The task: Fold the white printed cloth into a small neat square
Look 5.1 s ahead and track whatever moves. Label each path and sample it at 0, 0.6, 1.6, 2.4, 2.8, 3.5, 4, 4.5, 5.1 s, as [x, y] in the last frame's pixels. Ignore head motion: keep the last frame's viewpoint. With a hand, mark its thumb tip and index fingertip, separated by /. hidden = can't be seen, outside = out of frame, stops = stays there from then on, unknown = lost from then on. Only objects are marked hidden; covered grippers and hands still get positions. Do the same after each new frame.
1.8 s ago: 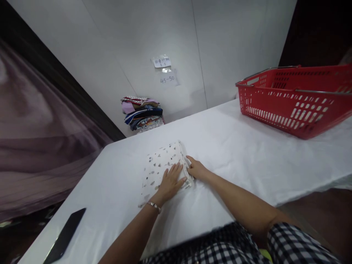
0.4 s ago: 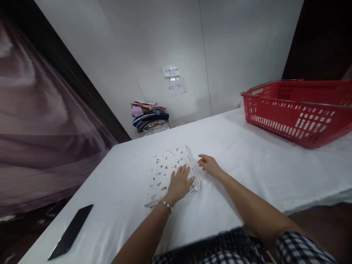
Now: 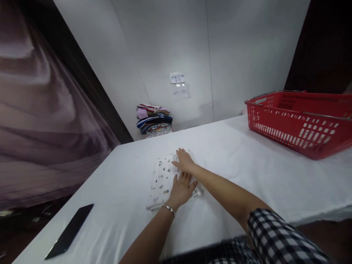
white printed cloth: [173, 177] [173, 179] [178, 181] [177, 181] [176, 179] [177, 180] [167, 187] [156, 186] [159, 184]
left hand: [195, 183]/[193, 172] [192, 183]/[190, 174] [157, 188]/[157, 187] [158, 194]/[157, 190] [159, 193]/[158, 191] [159, 187]/[159, 189] [148, 187]/[149, 187] [131, 186]/[125, 182] [139, 193]/[135, 194]
right hand: [174, 163]/[178, 151] [180, 163]/[184, 155] [168, 165]/[171, 157] [162, 165]/[166, 157] [157, 170]/[160, 162] [190, 166]/[197, 158] [184, 183]/[193, 175] [183, 176]/[184, 172] [177, 167]/[182, 165]

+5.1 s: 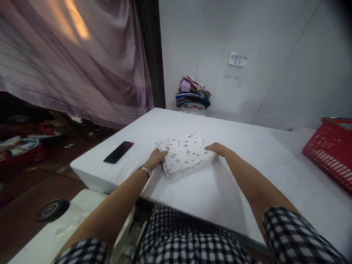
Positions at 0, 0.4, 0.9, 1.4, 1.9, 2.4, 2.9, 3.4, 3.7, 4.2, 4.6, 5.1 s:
white printed cloth: [185, 153] [210, 153] stops
left hand: [168, 151]/[164, 151] [194, 141]/[187, 137] [186, 149]/[184, 146] [188, 159]/[187, 153] [189, 158]/[188, 155] [191, 161]/[193, 159] [191, 161]/[193, 160] [189, 161]/[191, 159] [189, 160]/[191, 160] [189, 159]/[191, 157] [190, 160]/[190, 162] [194, 162]/[197, 160]
right hand: [205, 148]/[209, 149] [231, 159]/[231, 163] [237, 162]/[239, 164] [212, 166]/[210, 163] [213, 161]/[211, 161] [214, 162]/[211, 161] [213, 162]/[210, 159] [209, 165]/[207, 161] [210, 162]/[208, 161] stops

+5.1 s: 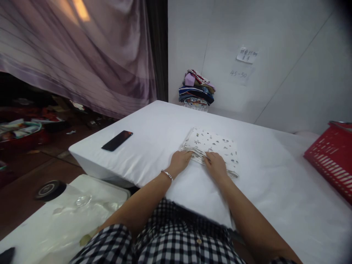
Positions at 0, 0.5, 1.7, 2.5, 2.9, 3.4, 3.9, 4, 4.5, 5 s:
left hand: [191, 157]/[194, 155] [192, 157]/[193, 157] [190, 159]/[190, 161] [189, 159]/[190, 160] [190, 159]/[190, 161] [189, 159]/[190, 161] [189, 156]/[192, 154] [189, 155]/[193, 149] [190, 155]/[192, 155] [191, 156]/[193, 154]
right hand: [205, 158]/[204, 155] [205, 157]/[204, 155] [205, 159]/[204, 154] [203, 147]/[203, 141] [192, 146]/[191, 139] [189, 143]/[189, 137] [187, 145]/[187, 138] [189, 144]/[189, 137] [217, 149]/[219, 143] unknown

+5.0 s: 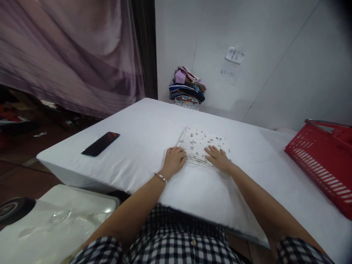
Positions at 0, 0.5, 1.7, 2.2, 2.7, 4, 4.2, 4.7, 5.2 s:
left hand: [185, 157]/[187, 155] [185, 154]/[187, 156] [192, 147]/[189, 138] [191, 146]/[188, 138] [192, 145]/[189, 138] [186, 138]/[183, 141] [187, 139]/[184, 139] [188, 141]/[184, 140] [188, 142]/[185, 140]

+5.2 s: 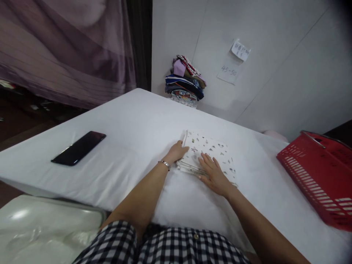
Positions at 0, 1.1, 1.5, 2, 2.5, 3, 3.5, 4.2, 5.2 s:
white printed cloth: [206, 157] [204, 156] [203, 155] [204, 156] [205, 158] [206, 157] [207, 157] [215, 159] [215, 162]
left hand: [188, 148]/[184, 145] [187, 148]/[183, 145] [188, 149]/[185, 144] [188, 149]/[185, 144] [187, 148]/[184, 143] [186, 148]/[184, 143] [186, 148]/[183, 144] [197, 149]/[188, 144] [195, 154]/[195, 151]
right hand: [198, 177]/[197, 160] [186, 138]/[189, 133] [201, 144]/[203, 138] [212, 152]/[214, 146] [225, 154]/[231, 149] [227, 160]/[226, 163] [227, 160]/[228, 158] [231, 160]/[232, 157] [230, 158]/[231, 160]

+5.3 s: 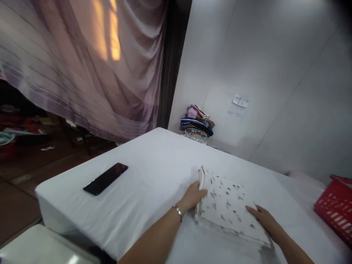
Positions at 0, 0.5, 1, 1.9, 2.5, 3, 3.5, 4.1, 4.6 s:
white printed cloth: [229, 208] [220, 200] [222, 201] [218, 202] [212, 204] [213, 209] [214, 211] [214, 209] [215, 206]
left hand: [205, 193]/[205, 189] [202, 192]/[200, 191] [203, 193]/[201, 191] [201, 175]/[198, 176] [175, 185]/[174, 180] [200, 231]/[202, 234] [206, 245]/[207, 244] [206, 222]/[208, 226] [199, 202]/[200, 198]
right hand: [248, 204]/[250, 207] [227, 204]/[228, 193] [219, 194]/[220, 184] [244, 221]/[250, 210] [228, 234]/[223, 224] [216, 242]/[214, 231] [219, 235]/[216, 233] [220, 234]/[217, 236] [220, 235]/[214, 230]

